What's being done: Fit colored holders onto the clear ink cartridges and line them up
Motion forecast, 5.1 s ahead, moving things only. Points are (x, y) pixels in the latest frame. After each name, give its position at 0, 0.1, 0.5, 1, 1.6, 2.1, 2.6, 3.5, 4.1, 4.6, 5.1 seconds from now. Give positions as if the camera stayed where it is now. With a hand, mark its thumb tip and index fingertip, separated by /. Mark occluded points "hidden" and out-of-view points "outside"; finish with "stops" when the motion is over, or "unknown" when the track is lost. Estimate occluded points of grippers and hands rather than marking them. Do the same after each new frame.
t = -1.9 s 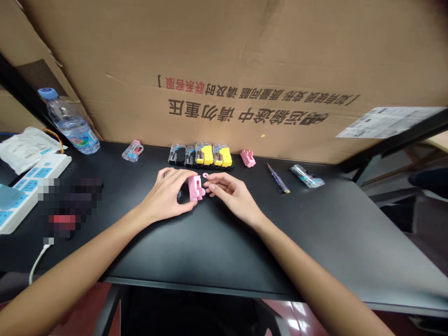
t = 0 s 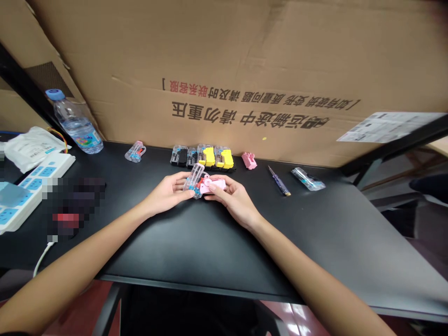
pink plastic holder: (212, 187) (213, 186) (211, 188) (212, 189) (212, 191) (214, 191) (205, 181) (213, 173) (193, 172) (187, 159) (189, 154)
clear ink cartridge: (195, 180) (196, 180) (195, 179) (196, 180) (200, 183) (205, 194) (197, 172) (195, 168) (187, 168) (178, 157) (182, 152)
left hand: (198, 193)/(199, 177) (199, 193)/(199, 177) (201, 193)/(201, 180) (201, 194)/(200, 180) (203, 197)/(206, 184) (197, 190)/(208, 178) (195, 186)/(192, 188) (191, 176)/(188, 184) (187, 170)/(184, 184) (174, 165)/(172, 162) (157, 167)/(152, 154)
right hand: (208, 184)/(206, 179) (208, 184)/(206, 178) (206, 186)/(205, 181) (205, 187)/(206, 183) (205, 189)/(204, 186) (213, 179)/(206, 179) (206, 194)/(200, 192) (216, 178)/(217, 188) (196, 194)/(190, 183) (193, 165)/(186, 168) (189, 177)/(185, 168)

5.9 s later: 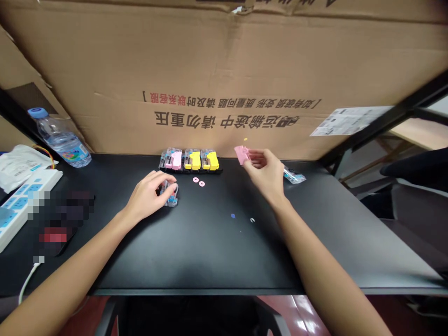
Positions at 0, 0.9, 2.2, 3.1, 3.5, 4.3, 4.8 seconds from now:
pink plastic holder: (242, 154) (188, 197) stops
small pink disc: (196, 179) (196, 179) (196, 179) (196, 179) (196, 181) (195, 196) hidden
left hand: (175, 185)/(176, 184) (188, 211)/(189, 187) (190, 210)/(191, 186) (191, 205)/(192, 180) (187, 203)/(186, 181) (189, 206)/(189, 183) (190, 206)/(191, 184)
right hand: (242, 158)/(246, 154) (200, 188)/(195, 189) (191, 193)/(194, 189) (192, 197)/(194, 199) (201, 190)/(193, 183) (195, 198)/(193, 196) (192, 197)/(196, 185)

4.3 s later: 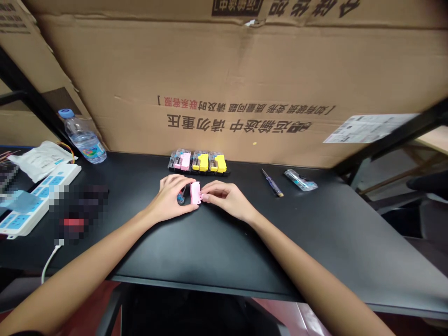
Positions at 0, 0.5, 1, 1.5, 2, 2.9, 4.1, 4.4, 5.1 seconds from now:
pink plastic holder: (195, 193) (197, 195) (197, 197) (209, 193) (211, 197) (210, 190) (208, 192) (216, 195) (211, 176)
clear ink cartridge: (181, 196) (181, 196) (181, 196) (181, 196) (176, 190) (189, 180) (195, 187) (209, 200) (193, 173)
left hand: (196, 205)/(197, 183) (197, 205)/(199, 184) (195, 206)/(200, 183) (194, 218)/(196, 174) (180, 206)/(181, 174) (192, 194)/(191, 170) (197, 201)/(198, 177) (193, 197)/(198, 193) (188, 180)/(185, 187)
right hand: (202, 197)/(200, 195) (199, 196)/(204, 186) (208, 187)/(208, 182) (203, 195)/(202, 186) (203, 200)/(208, 193) (205, 186)/(213, 190) (201, 187)/(207, 188) (208, 181)/(209, 183) (213, 178)/(209, 184)

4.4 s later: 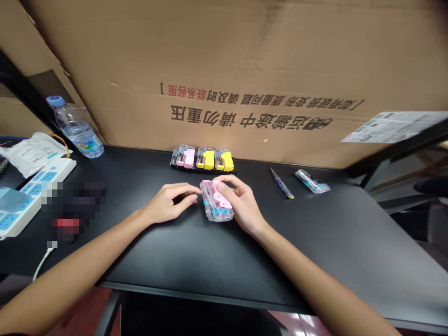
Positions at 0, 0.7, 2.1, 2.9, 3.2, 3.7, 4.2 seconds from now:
pink plastic holder: (221, 196) (216, 175) (201, 174) (222, 155) stops
clear ink cartridge: (215, 203) (197, 172) (193, 170) (214, 154) stops
left hand: (197, 199)/(202, 194) (192, 180)/(188, 187) (194, 182)/(187, 193) (196, 191)/(199, 189) (193, 189)/(194, 190) (176, 178)/(166, 161) (175, 177)/(166, 161)
right hand: (215, 183)/(214, 183) (220, 179)/(214, 184) (208, 188)/(204, 179) (226, 173)/(222, 168) (223, 176)/(218, 165) (229, 181)/(237, 167) (230, 183)/(233, 170)

